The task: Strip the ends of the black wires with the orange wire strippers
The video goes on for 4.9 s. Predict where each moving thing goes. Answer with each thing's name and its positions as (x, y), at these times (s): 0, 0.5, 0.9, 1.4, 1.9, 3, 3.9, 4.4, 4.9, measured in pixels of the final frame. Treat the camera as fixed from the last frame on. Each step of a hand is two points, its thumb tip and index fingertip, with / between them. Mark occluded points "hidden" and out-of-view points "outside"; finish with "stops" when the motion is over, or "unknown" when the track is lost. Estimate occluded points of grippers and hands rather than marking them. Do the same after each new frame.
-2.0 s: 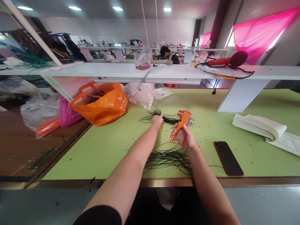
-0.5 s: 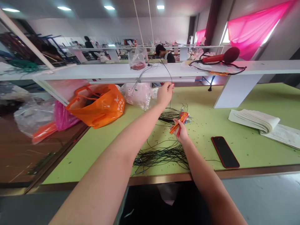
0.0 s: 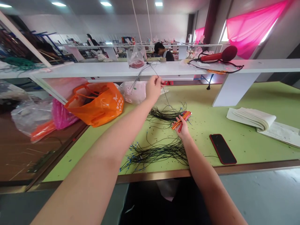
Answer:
orange wire strippers: (183, 119) (181, 118) (170, 120) (178, 123) (178, 121) (198, 116) (204, 116) (195, 116) (176, 123)
single black wire: (161, 81) (164, 98) (152, 126) (153, 125) (158, 131) (145, 134) (142, 134) (163, 141) (157, 129)
left hand: (159, 77)/(161, 80) (161, 98)/(162, 99) (152, 120)/(153, 123) (159, 117)/(160, 120) (157, 133)/(159, 137) (142, 138)/(142, 142) (140, 134)/(140, 137) (166, 146)/(165, 140) (160, 128)/(160, 128)
right hand: (181, 117)/(180, 116) (177, 117)/(175, 119) (166, 122)/(166, 122) (173, 123)/(174, 125) (174, 121)/(174, 122) (194, 116)/(196, 116) (208, 118)/(209, 117) (194, 117)/(195, 117) (175, 128)/(174, 128)

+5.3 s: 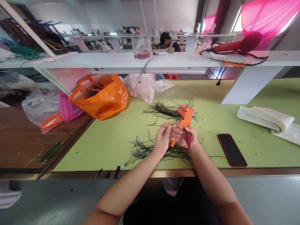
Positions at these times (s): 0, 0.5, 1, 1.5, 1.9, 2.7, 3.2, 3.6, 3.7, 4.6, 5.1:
orange wire strippers: (185, 122) (184, 118) (176, 126) stops
single black wire: (163, 126) (160, 126) (148, 129) (150, 129) (151, 129) (149, 129) stops
left hand: (169, 126)/(174, 126) (171, 122)/(172, 124) (160, 118)/(160, 118) (163, 121)/(164, 122) (165, 122)/(166, 124) (156, 118)/(161, 127) (158, 118)/(158, 131) stops
right hand: (185, 127)/(182, 128) (182, 124)/(180, 124) (178, 134)/(173, 138) (180, 134)/(175, 139) stops

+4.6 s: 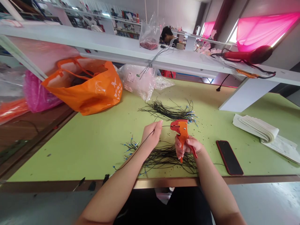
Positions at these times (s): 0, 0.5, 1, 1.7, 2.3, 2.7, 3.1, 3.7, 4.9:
orange wire strippers: (183, 134) (182, 134) (182, 134) (173, 133) (173, 134) (173, 132) (176, 133) (183, 129) (181, 129)
single black wire: (150, 134) (150, 135) (150, 135) (148, 141) (147, 141) (146, 140) (151, 132) (156, 125) (161, 121)
left hand: (162, 121)/(160, 135) (162, 121)/(159, 135) (161, 121)/(160, 134) (179, 135)/(181, 138) (178, 137)/(178, 137) (178, 136)/(178, 139) unknown
right hand: (187, 140)/(181, 146) (186, 141)/(180, 147) (184, 142)/(180, 147) (173, 146)/(168, 151) (169, 148)/(161, 150) (167, 150)/(162, 150) (170, 147)/(165, 148) (179, 142)/(174, 142) (179, 141)/(175, 142)

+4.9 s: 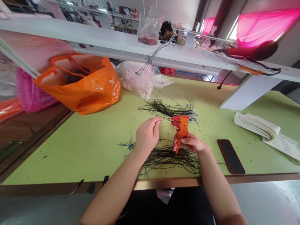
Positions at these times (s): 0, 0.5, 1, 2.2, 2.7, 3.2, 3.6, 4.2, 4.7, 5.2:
orange wire strippers: (182, 129) (182, 129) (181, 129) (181, 129) (181, 129) (181, 126) (179, 130) (181, 131) (177, 132) (178, 132)
single black wire: (162, 120) (164, 120) (164, 121) (163, 121) (163, 121) (164, 120) (161, 123) (156, 124) (151, 131) (150, 132)
left hand: (157, 122)/(161, 121) (158, 123)/(162, 122) (159, 123)/(162, 122) (159, 123)/(162, 122) (159, 122)/(162, 121) (161, 123)/(165, 120) (161, 121)/(162, 128) (153, 122)/(158, 132) (150, 119)/(150, 130) (147, 119)/(147, 130)
right hand: (181, 141)/(176, 142) (180, 141)/(176, 142) (179, 139)/(176, 143) (178, 139)/(176, 143) (178, 137)/(177, 143) (178, 132)/(179, 140) (179, 136)/(177, 147) (188, 136)/(179, 149) (182, 139)/(175, 152) (188, 142)/(176, 152)

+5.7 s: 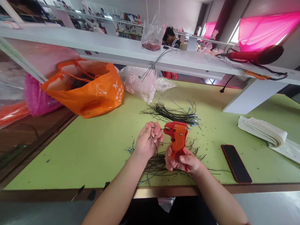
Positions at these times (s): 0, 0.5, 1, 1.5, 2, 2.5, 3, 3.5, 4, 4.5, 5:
orange wire strippers: (179, 139) (181, 135) (178, 137) (178, 137) (180, 136) (180, 136) (179, 137) (179, 136) (181, 136) (180, 136) (182, 133)
single black wire: (152, 136) (153, 135) (148, 136) (152, 135) (152, 135) (152, 136) (152, 137) (153, 138) (154, 138) (155, 139) (161, 126)
left hand: (152, 124)/(152, 135) (153, 119)/(153, 132) (146, 116)/(146, 133) (152, 118)/(152, 134) (151, 119)/(152, 134) (154, 123)/(153, 136) (154, 124)/(154, 136) (153, 125)/(156, 136) (154, 125)/(157, 136) (157, 125)/(159, 137) (161, 123)/(160, 133)
right hand: (182, 158)/(170, 154) (181, 147)/(172, 148) (180, 149)/(172, 150) (180, 150)/(172, 152) (182, 150)/(173, 150) (181, 152)/(172, 151) (179, 152)/(172, 153) (179, 151)/(173, 150) (181, 151)/(173, 148) (180, 148)/(176, 150) (181, 143)/(180, 151)

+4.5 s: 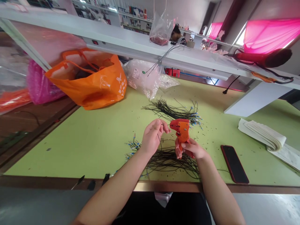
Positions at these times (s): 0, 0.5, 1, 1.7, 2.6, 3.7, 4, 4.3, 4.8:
orange wire strippers: (182, 134) (184, 131) (187, 128) (186, 133) (190, 130) (183, 131) (185, 131) stops
single black wire: (158, 134) (164, 122) (159, 125) (156, 122) (148, 128) (171, 138) (173, 137) stops
left hand: (161, 120)/(162, 132) (164, 119)/(163, 128) (158, 114)/(155, 126) (151, 112)/(148, 122) (147, 115)/(146, 128) (167, 137)/(166, 149) (169, 141)/(168, 153) (169, 143)/(170, 155) (170, 144)/(171, 156)
right hand: (182, 145)/(178, 147) (184, 140)/(182, 148) (186, 135)/(185, 146) (195, 148)/(186, 153) (184, 145)/(177, 134) (178, 145)/(172, 142) (179, 145)/(174, 142) (179, 145)/(177, 147) (179, 145)/(177, 146)

